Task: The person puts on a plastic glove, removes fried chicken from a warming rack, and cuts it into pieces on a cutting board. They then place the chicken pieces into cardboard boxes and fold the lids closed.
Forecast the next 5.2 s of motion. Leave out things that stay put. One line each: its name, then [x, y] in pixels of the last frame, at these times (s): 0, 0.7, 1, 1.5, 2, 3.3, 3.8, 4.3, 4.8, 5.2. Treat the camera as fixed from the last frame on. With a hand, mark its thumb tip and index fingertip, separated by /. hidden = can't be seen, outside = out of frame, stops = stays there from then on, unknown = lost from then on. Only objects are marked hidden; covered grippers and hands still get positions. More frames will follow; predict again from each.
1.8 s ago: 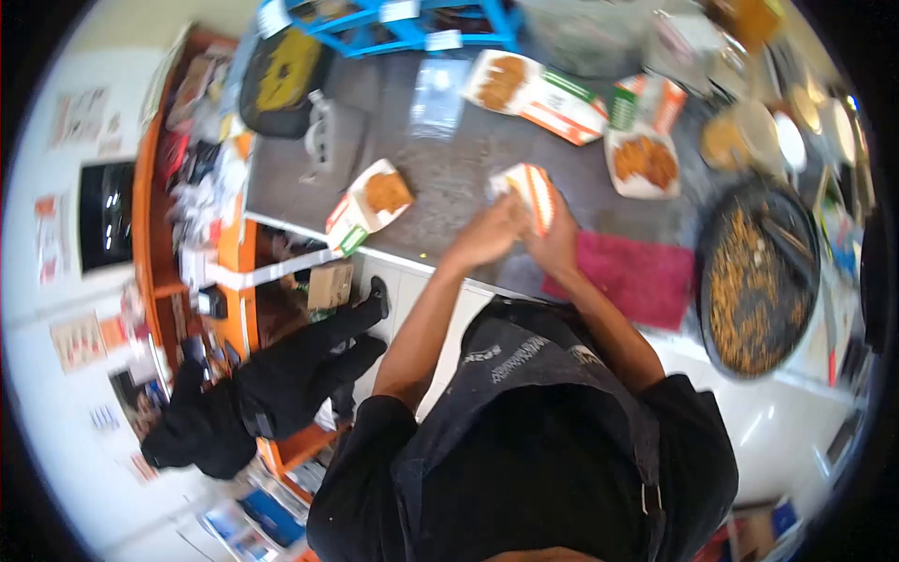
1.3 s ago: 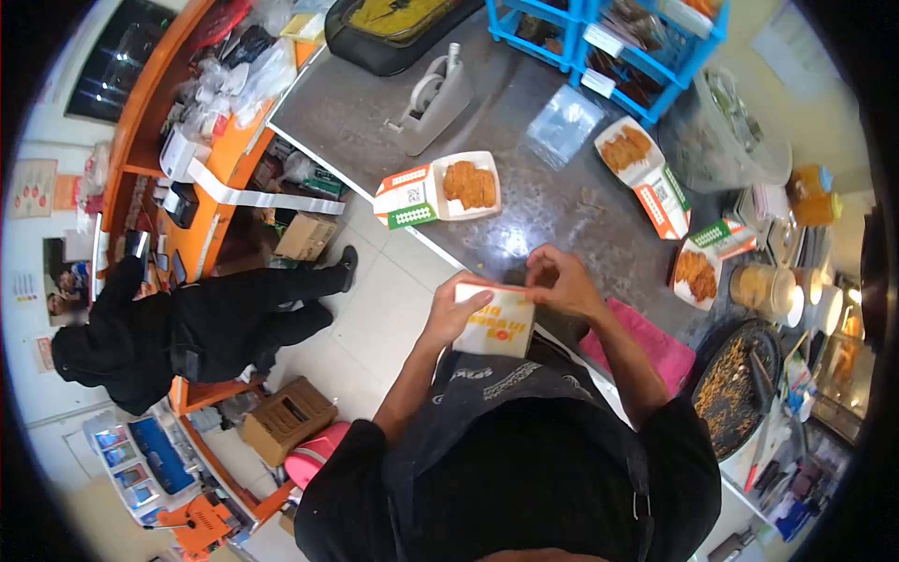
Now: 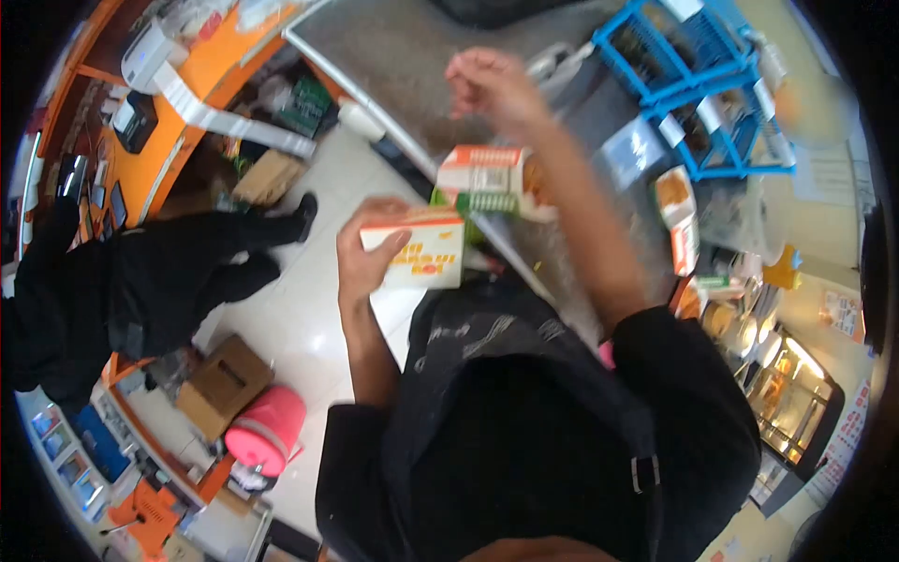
white and orange cardboard chicken box: [417, 249] [578, 335] [619, 416] [615, 324] [591, 273] stops
white and orange cardboard chicken box: [698, 294] [698, 294] [698, 294] [698, 294] [695, 302] [665, 314] [666, 308] [674, 307] stops
left hand: [407, 233]/[398, 213] [592, 368]/[658, 259] [631, 450]/[709, 374] [646, 334]/[657, 302] [686, 300]/[682, 280] [653, 317]/[659, 282] [650, 305]/[665, 285] [658, 329]/[686, 313] stops
right hand: [460, 82]/[455, 91] [615, 356]/[618, 335] [648, 430]/[658, 399] [641, 348]/[640, 346] [698, 321]/[692, 315] [646, 332]/[674, 319] [656, 326]/[676, 322] [660, 333]/[666, 325] [662, 331]/[664, 328] [654, 327]/[658, 320]

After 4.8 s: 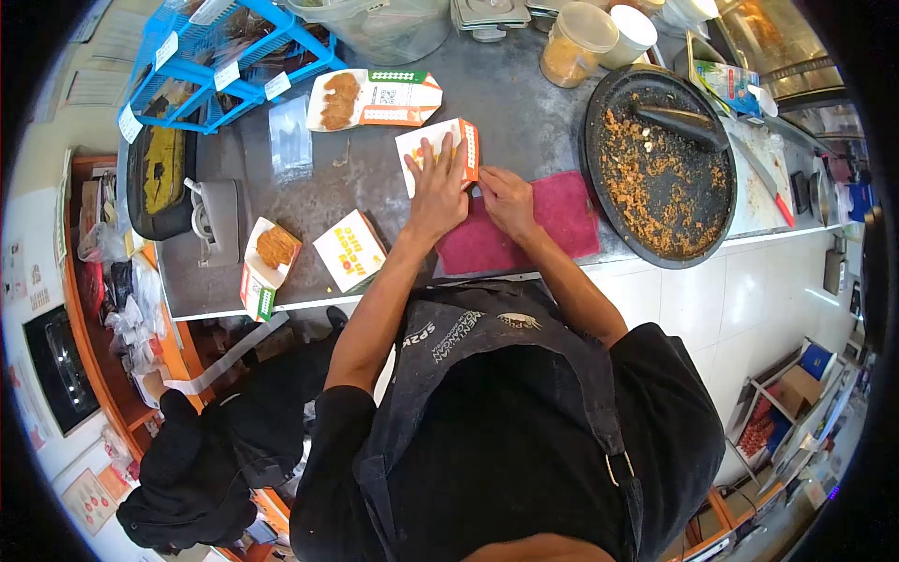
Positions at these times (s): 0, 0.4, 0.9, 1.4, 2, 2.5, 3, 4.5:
white and orange cardboard chicken box: [437, 157] [439, 156] [441, 158] [438, 152] [437, 150] [391, 207] [271, 361] [263, 366]
left hand: [458, 190]/[462, 140] [464, 190]/[465, 141] [465, 185]/[466, 144] [461, 181]/[472, 139] [443, 162]/[429, 128] [405, 196]/[364, 139] [277, 355]/[254, 326] [267, 361]/[241, 343]
right hand: [481, 180]/[479, 175] [475, 186]/[467, 177] [475, 181]/[478, 168] [476, 178]/[487, 154] [454, 163]/[458, 154] [414, 167]/[413, 153] [199, 280]/[202, 276] [222, 292]/[222, 288]

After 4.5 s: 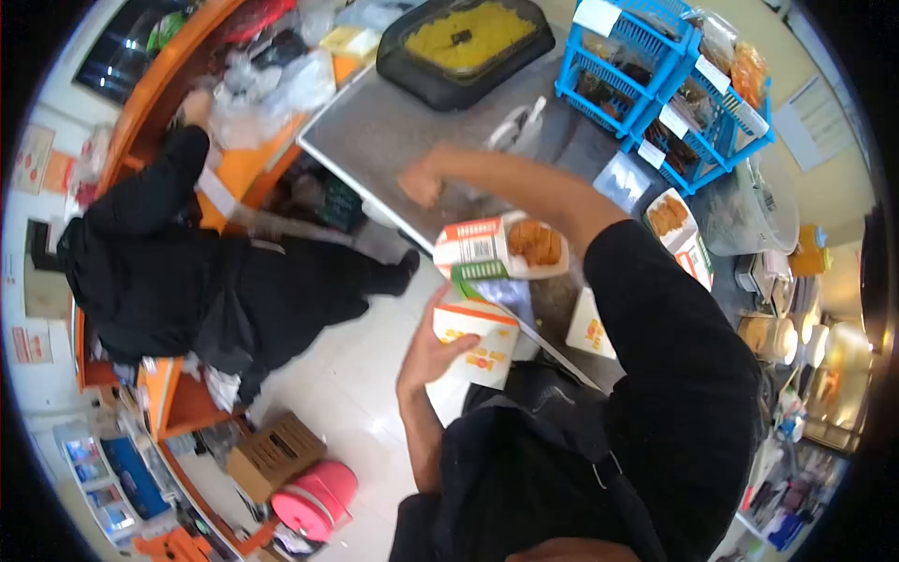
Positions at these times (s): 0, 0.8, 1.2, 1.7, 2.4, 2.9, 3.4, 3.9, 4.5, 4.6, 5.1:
white and orange cardboard chicken box: [475, 343] [601, 437] [632, 431] [641, 449] [655, 425] [645, 458] [660, 397] [654, 341] [655, 353] stops
white and orange cardboard chicken box: [678, 236] [678, 236] [678, 236] [678, 236] [678, 236] [678, 236] [678, 236] [678, 236] [698, 287] [694, 283] [672, 266]
left hand: [476, 339]/[446, 286] [598, 455]/[609, 399] [633, 453]/[651, 396] [633, 474]/[670, 412] [643, 444]/[667, 386] [647, 484]/[687, 437] [665, 402]/[672, 357] [660, 325]/[660, 304] [695, 313]/[694, 291] [709, 280]/[705, 252] [668, 257]/[691, 241]
right hand: [434, 205]/[434, 200] [631, 437]/[638, 422] [689, 429]/[680, 424] [684, 425]/[675, 432] [685, 433]/[690, 426] [658, 464]/[647, 449] [670, 358]/[663, 357] [716, 293]/[721, 292] [741, 287]/[744, 263] [739, 275]/[739, 257] [713, 269]/[715, 250]

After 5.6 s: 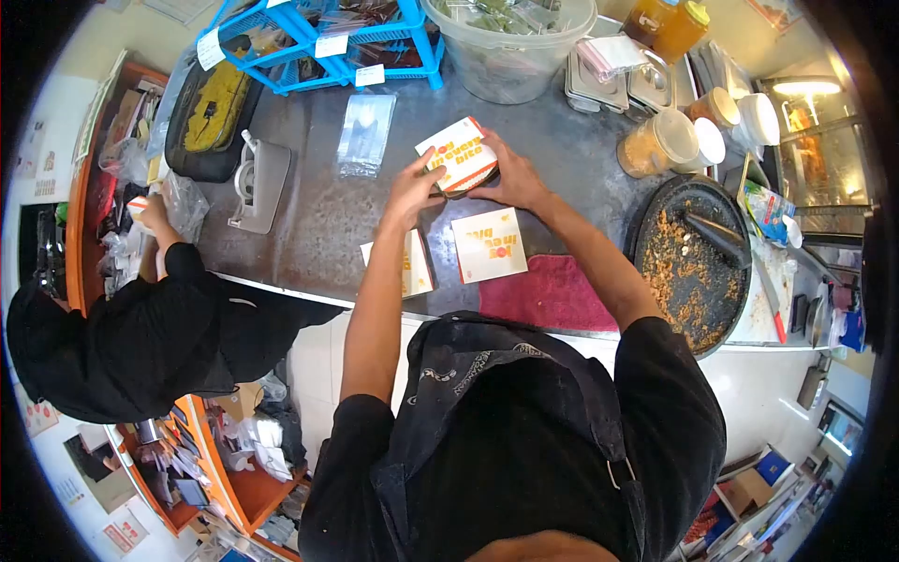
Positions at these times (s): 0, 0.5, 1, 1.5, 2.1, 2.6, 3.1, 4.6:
white and orange cardboard chicken box: [457, 156] [444, 151] [434, 156] [438, 147] [442, 142] [439, 142] [402, 131] [289, 368]
left hand: [444, 175]/[431, 148] [427, 162]/[411, 160] [415, 162]/[395, 161] [453, 184]/[443, 137] [467, 169]/[447, 133] [472, 172]/[452, 132] [409, 158]/[370, 141] [286, 354]/[265, 339]
right hand: [477, 183]/[483, 135] [479, 170]/[493, 134] [453, 174]/[465, 138] [471, 165]/[476, 152] [477, 166]/[472, 160] [473, 156]/[486, 151] [409, 146]/[417, 101] [247, 272]/[251, 268]

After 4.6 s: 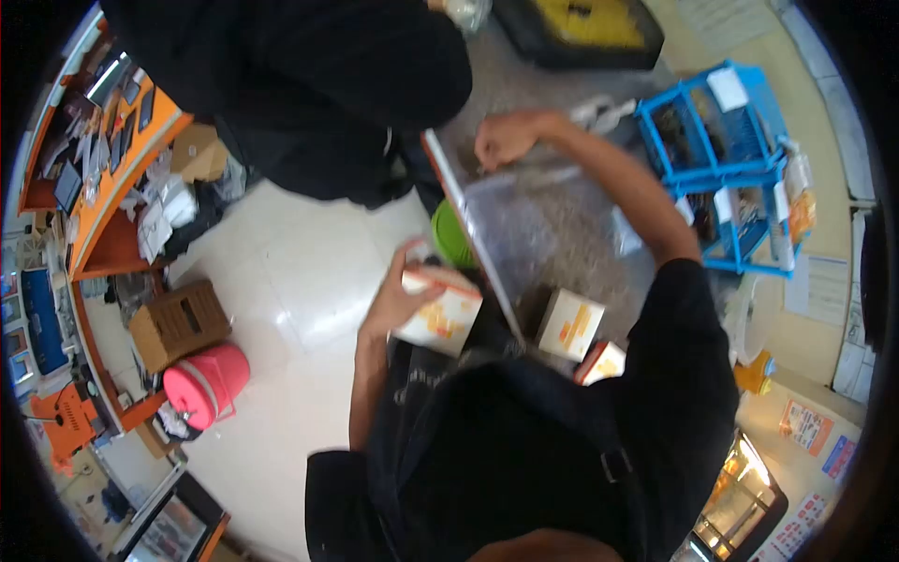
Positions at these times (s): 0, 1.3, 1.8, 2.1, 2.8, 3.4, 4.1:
white and orange cardboard chicken box: [570, 325] [570, 325] [570, 325] [570, 325] [576, 326] [689, 294] [651, 260]
white and orange cardboard chicken box: [604, 364] [604, 364] [604, 364] [608, 375] [668, 295] [676, 331] hidden
white and orange cardboard chicken box: [438, 311] [632, 549] [656, 299] [658, 322] [658, 322] [658, 322] hidden
left hand: [444, 291]/[425, 239] [600, 557]/[677, 523] [653, 272]/[637, 260] [616, 305]/[608, 268] [561, 366]/[594, 302] [686, 331]/[703, 275] [659, 304]/[661, 285]
right hand: [495, 173]/[496, 172] [591, 460]/[591, 451] [621, 420]/[612, 421] [606, 401]/[645, 381] [655, 304]/[683, 266] [661, 312]/[672, 299] [669, 296]/[669, 294]

